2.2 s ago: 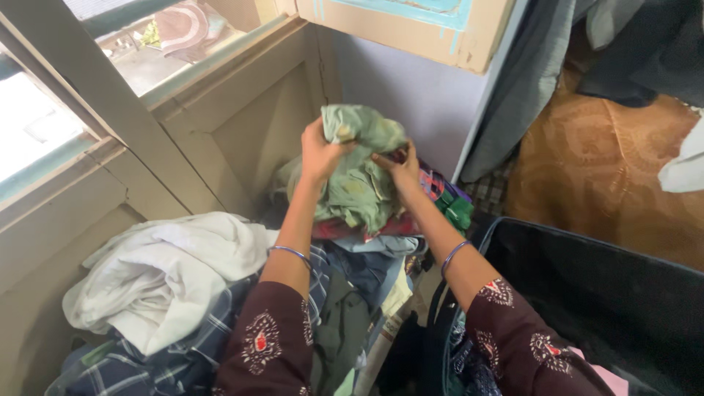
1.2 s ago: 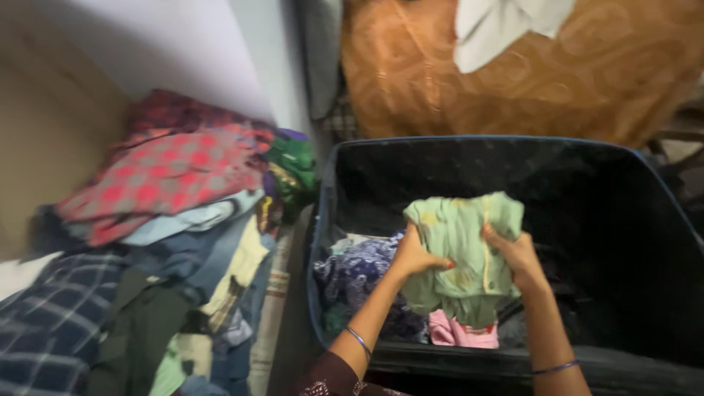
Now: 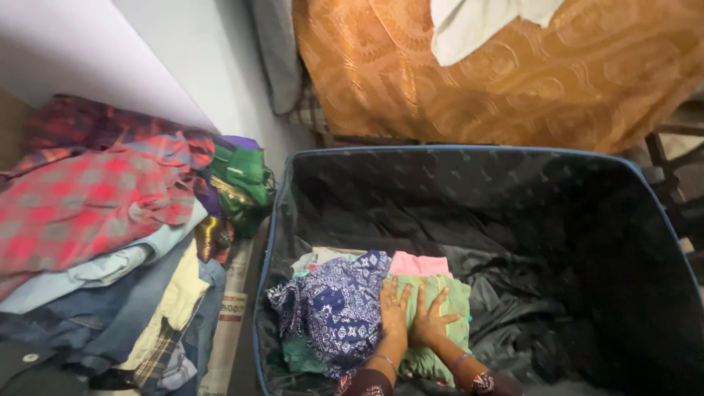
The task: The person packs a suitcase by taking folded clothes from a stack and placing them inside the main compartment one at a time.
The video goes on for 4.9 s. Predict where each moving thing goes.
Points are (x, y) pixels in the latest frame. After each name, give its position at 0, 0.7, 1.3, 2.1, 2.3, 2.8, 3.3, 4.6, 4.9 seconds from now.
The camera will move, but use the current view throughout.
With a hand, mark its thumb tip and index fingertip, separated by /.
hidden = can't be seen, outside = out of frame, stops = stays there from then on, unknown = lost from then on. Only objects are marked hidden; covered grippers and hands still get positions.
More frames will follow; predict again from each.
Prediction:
pink and grey checked shirt: (97, 200) (97, 200) (97, 200) (97, 200) (97, 200) (97, 200) (56, 219) outside (161, 208)
left hand: (399, 306)/(409, 280) (343, 262)/(341, 257) (4, 196)/(1, 192) (23, 150)/outside (16, 147)/(4, 140) (19, 145)/(21, 141) outside (71, 219)/(65, 196) (143, 246)/(175, 200)
right hand: (409, 336)/(417, 290) (347, 251)/(340, 235) (92, 217)/(87, 205) (64, 156)/(17, 117) (87, 156)/(38, 132) (62, 161)/(47, 141) (78, 237)/(17, 201) (88, 186)/(42, 161) (109, 331)/(45, 275)

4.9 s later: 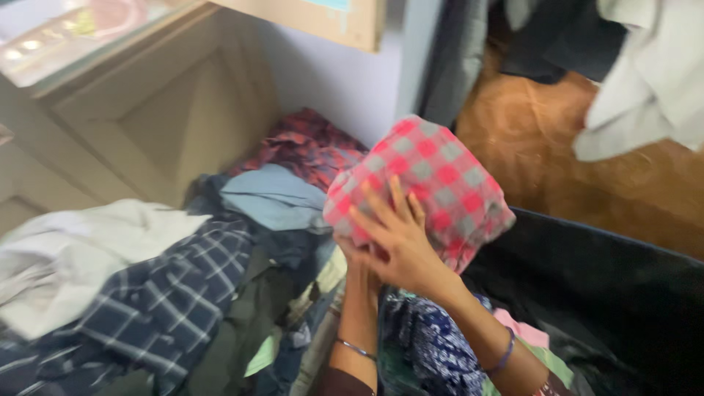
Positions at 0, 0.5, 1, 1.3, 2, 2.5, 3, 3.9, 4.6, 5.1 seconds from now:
pink and grey checked shirt: (424, 192) (539, 312) outside outside outside outside stops
pale blue folded trousers: (275, 198) (275, 198) (275, 198) (275, 198) (275, 198) (275, 198) (277, 197) (268, 178) (399, 284) outside
left hand: (363, 218)/(389, 196) (471, 282)/(493, 279) outside/(577, 387) outside outside (450, 251)/(448, 244) (333, 237)/(316, 233) (291, 180)/(281, 176) (423, 355)/(422, 320) outside
right hand: (362, 256)/(359, 206) (577, 320)/(592, 277) outside outside outside (467, 269)/(462, 249) (332, 236)/(320, 200) (320, 203)/(299, 177) (470, 276)/(448, 244) outside/(656, 374)

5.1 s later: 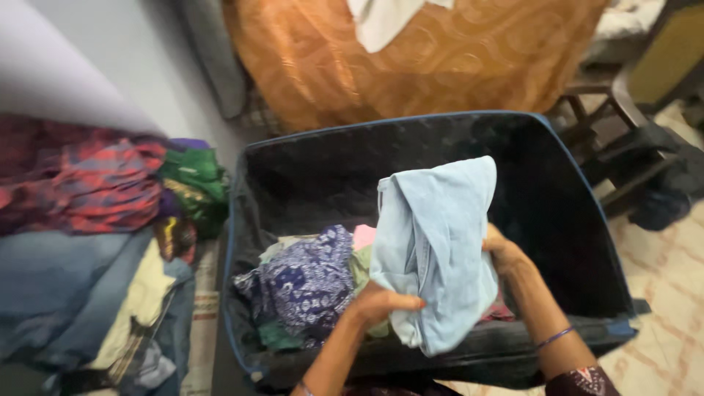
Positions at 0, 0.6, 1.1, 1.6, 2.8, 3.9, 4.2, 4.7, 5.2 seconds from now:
pale blue folded trousers: (435, 251) (466, 280) (456, 280) (454, 276) (393, 263) stops
folded blue jeans: (49, 280) (49, 280) (49, 280) (49, 280) (49, 280) outside outside (237, 197) (481, 220)
left hand: (418, 305)/(423, 268) (439, 306)/(415, 292) (441, 308)/(461, 258) (437, 312)/(456, 260) (136, 292)/(94, 319) outside outside (139, 229)/(93, 203) (423, 208)/(420, 181)
right hand: (478, 248)/(454, 217) (493, 288)/(511, 258) (483, 306)/(501, 251) (474, 302)/(456, 246) (135, 281)/(126, 269) outside/(18, 214) outside/(26, 193) (316, 200)/(296, 191) (545, 236)/(536, 218)

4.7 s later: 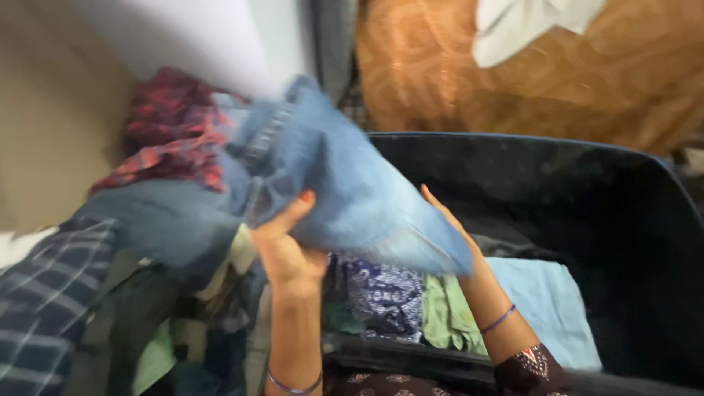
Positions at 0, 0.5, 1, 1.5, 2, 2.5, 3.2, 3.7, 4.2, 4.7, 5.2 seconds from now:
folded blue jeans: (341, 187) (591, 260) (545, 315) (538, 304) (523, 300) (550, 313) (545, 308) (560, 303) stops
red and blue plaid shirt: (171, 132) (171, 132) (171, 132) (171, 132) (171, 132) (171, 132) (171, 132) (171, 132) (167, 144) (138, 136) (170, 157)
left hand: (310, 197)/(277, 169) (528, 235)/(527, 208) (505, 279)/(487, 258) (511, 292)/(483, 278) (494, 295)/(481, 287) (512, 320)/(512, 267) (515, 318)/(512, 282) (340, 229)/(327, 221) (226, 186)/(211, 185) (194, 156)/(215, 152) (158, 166)/(168, 155)
right hand: (424, 205)/(400, 193) (654, 296)/(643, 275) (597, 372)/(610, 365) (579, 305)/(572, 296) (554, 298)/(573, 292) (582, 347)/(609, 292) (540, 331)/(560, 282) (358, 250)/(354, 236) (247, 173)/(265, 154) (205, 144)/(227, 137) (255, 189)/(255, 169)

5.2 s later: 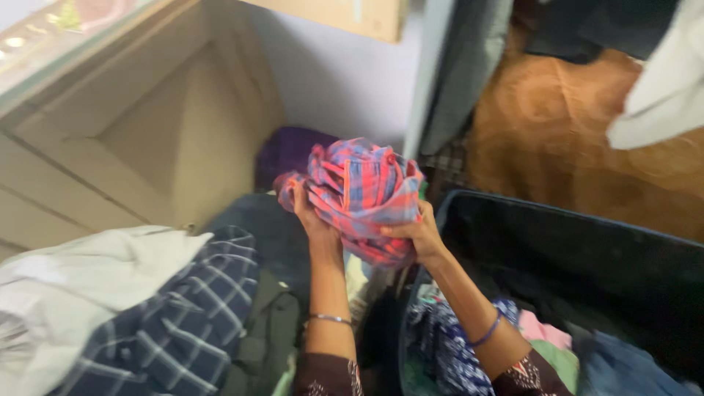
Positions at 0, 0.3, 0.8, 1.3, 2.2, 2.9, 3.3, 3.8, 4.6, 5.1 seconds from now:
red and blue plaid shirt: (357, 198) (478, 231) outside outside (538, 383) stops
folded blue jeans: (269, 236) (269, 236) (269, 236) (269, 236) (269, 236) (269, 236) (293, 229) (321, 188) outside outside
left hand: (298, 184)/(309, 175) (409, 236)/(420, 224) (566, 385)/(566, 377) outside/(572, 356) (528, 395)/(527, 359) (362, 290)/(349, 291) (316, 289)/(312, 280) (321, 264)/(326, 255) (604, 345)/(597, 306) outside
right hand: (384, 229)/(387, 210) (500, 319)/(505, 294) outside outside/(573, 361) outside/(536, 353) (363, 272)/(360, 269) (323, 236)/(322, 236) (336, 214)/(372, 184) outside outside

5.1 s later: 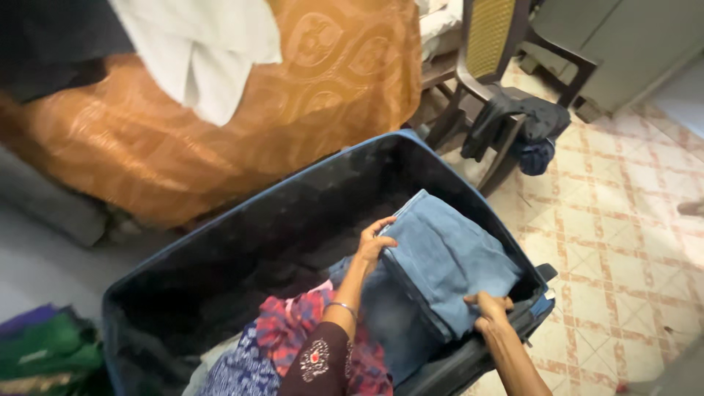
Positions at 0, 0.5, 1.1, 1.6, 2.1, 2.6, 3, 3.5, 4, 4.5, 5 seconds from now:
folded blue jeans: (451, 262) (451, 260) (439, 267) (441, 268) (419, 284) (419, 284) (419, 284) (419, 284) (419, 284) hidden hidden
black suitcase with blue trim: (324, 280) (324, 280) (324, 280) (324, 280) (324, 280) (344, 292) (333, 306) (320, 311) outside stops
left hand: (394, 246)/(395, 222) (427, 280)/(447, 242) (418, 298)/(433, 260) (414, 297)/(420, 261) (256, 328)/(232, 308) outside outside outside outside unknown
right hand: (465, 297)/(499, 293) (423, 298)/(453, 256) (419, 314)/(441, 263) (419, 302)/(435, 254) (482, 222)/(487, 203) (478, 207)/(488, 211) (466, 196)/(470, 195) (463, 207)/(469, 202) (251, 309)/(240, 287) unknown

